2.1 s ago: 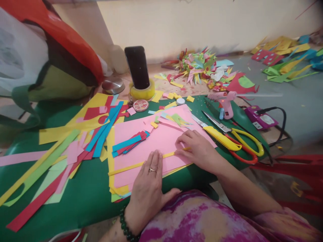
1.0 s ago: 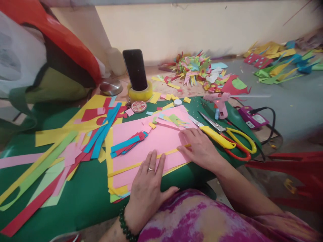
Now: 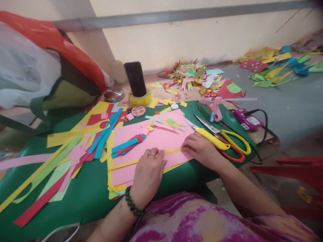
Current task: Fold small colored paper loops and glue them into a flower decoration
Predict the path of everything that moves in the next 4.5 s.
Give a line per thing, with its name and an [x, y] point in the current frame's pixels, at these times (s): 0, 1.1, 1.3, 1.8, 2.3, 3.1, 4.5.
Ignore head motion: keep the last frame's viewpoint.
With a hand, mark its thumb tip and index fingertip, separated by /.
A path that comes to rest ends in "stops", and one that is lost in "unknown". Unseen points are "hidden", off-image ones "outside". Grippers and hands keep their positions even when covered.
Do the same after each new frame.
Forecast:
narrow yellow paper strip: [140, 161] [134, 171] [134, 172] [133, 172] [131, 175] [150, 165] [152, 157]
left hand: [163, 158]/[163, 153] [172, 159]/[173, 166] [172, 158]/[173, 166] [171, 156]/[173, 157] [173, 157]/[172, 164] [130, 175]/[125, 186] [146, 187]/[135, 163]
right hand: [182, 146]/[182, 149] [178, 155]/[179, 148] [178, 154]/[179, 147] [174, 152]/[174, 145] [174, 154]/[174, 148] [183, 147]/[184, 141] [167, 170]/[163, 155]

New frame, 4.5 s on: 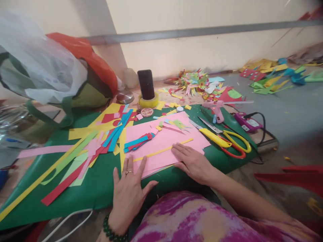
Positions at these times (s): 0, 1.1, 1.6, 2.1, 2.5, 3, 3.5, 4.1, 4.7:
yellow and black utility knife: [212, 136] [215, 134] [225, 159] [222, 162] [226, 162] [222, 161] [225, 162] [221, 165] [221, 164]
left hand: [154, 178]/[144, 157] [197, 168]/[188, 144] [198, 173]/[192, 148] [199, 175]/[193, 149] [204, 179]/[196, 149] [206, 183]/[197, 150] [207, 186]/[197, 150] [202, 184]/[193, 148] [201, 185]/[192, 150]
right hand: [174, 163]/[170, 150] [222, 139]/[218, 135] [230, 168]/[224, 158] [230, 169]/[223, 160] [236, 168]/[227, 158] [230, 166]/[222, 157] [234, 168]/[225, 159] [228, 171]/[220, 162] [227, 170]/[219, 161]

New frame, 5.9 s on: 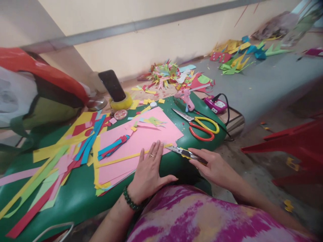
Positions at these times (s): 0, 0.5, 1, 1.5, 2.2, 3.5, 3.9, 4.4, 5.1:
narrow yellow paper strip: [136, 155] [135, 155] [135, 155] [136, 156] [131, 158] [143, 153] [144, 153] [144, 153] [140, 154]
yellow and black utility knife: [187, 154] [186, 154] [182, 156] [181, 157] [176, 157] [173, 155] [169, 158] [168, 157] [170, 153]
left hand: [177, 178]/[164, 144] [174, 178]/[162, 145] [174, 179]/[161, 145] [169, 180]/[156, 146] [160, 179]/[147, 147] [154, 174]/[143, 149] unknown
right hand: [192, 158]/[187, 149] [192, 160]/[185, 150] [187, 161]/[181, 151] [186, 161]/[179, 152] [182, 162]/[175, 153] [178, 160]/[173, 151] [174, 163]/[168, 154] [172, 161]/[167, 153] [175, 157]/[170, 148]

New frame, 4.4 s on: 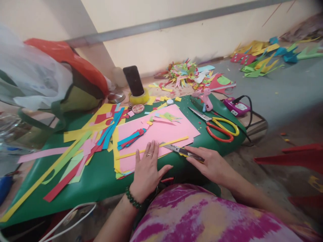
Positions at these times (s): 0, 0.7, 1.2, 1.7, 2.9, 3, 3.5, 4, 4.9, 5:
yellow and black utility knife: [184, 152] [185, 149] [187, 149] [187, 153] [181, 156] [181, 156] [174, 159] [173, 160] [176, 155] [176, 156]
left hand: [171, 165]/[160, 143] [145, 150]/[147, 151] [169, 165]/[161, 143] [172, 172]/[161, 143] [164, 178]/[153, 148] [164, 178]/[153, 148] [163, 179]/[152, 147] [154, 183]/[142, 152] [163, 171]/[153, 146] [159, 173]/[149, 147]
right hand: [188, 157]/[182, 148] [191, 153]/[186, 145] [193, 154]/[187, 145] [193, 158]/[187, 149] [187, 161]/[181, 151] [186, 162]/[180, 152] [180, 165]/[174, 155] [179, 165]/[173, 155] [181, 160]/[176, 151] [182, 161]/[176, 151]

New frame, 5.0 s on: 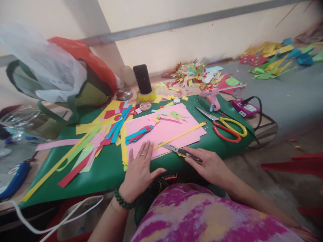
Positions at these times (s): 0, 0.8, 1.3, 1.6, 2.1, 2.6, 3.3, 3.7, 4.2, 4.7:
narrow yellow paper strip: hidden hidden hidden hidden hidden [173, 143] [173, 146] [173, 148] [175, 150] [180, 150]
yellow and black utility knife: [182, 153] [177, 156] [174, 158] [174, 159] [171, 160] [171, 160] [170, 159] [169, 158] [167, 155] [166, 156]
right hand: [188, 158]/[182, 148] [183, 162]/[177, 153] [179, 164]/[173, 154] [179, 164]/[173, 155] [176, 166]/[169, 156] [176, 166]/[170, 156] [174, 165]/[168, 156] [173, 165]/[168, 156] [172, 165]/[165, 157] [171, 165]/[164, 157]

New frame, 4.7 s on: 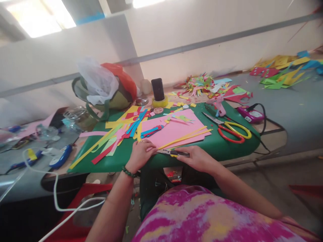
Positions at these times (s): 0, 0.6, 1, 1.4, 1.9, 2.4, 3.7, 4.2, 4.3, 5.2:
narrow yellow paper strip: [181, 138] [184, 135] [183, 130] [181, 131] [170, 135] [162, 106] [161, 106] [147, 104] [147, 104] [146, 107]
narrow yellow paper strip: [184, 140] [170, 138] stops
yellow and black utility knife: [174, 153] [173, 157] [202, 118] [207, 123] stops
left hand: [157, 147]/[157, 148] [180, 136]/[178, 126] [179, 134]/[175, 128] [177, 135]/[174, 135] [172, 123]/[170, 125] [160, 112]/[159, 115] [166, 113]/[164, 117] [155, 108]/[152, 110] stops
right hand: [177, 157]/[172, 151] [178, 161]/[172, 154] [208, 125]/[204, 118] [195, 124]/[193, 120] [187, 124]/[185, 126] [163, 109]/[162, 113] [160, 105]/[162, 109] [155, 111]/[159, 116] [154, 115]/[158, 119] [159, 110]/[159, 116]

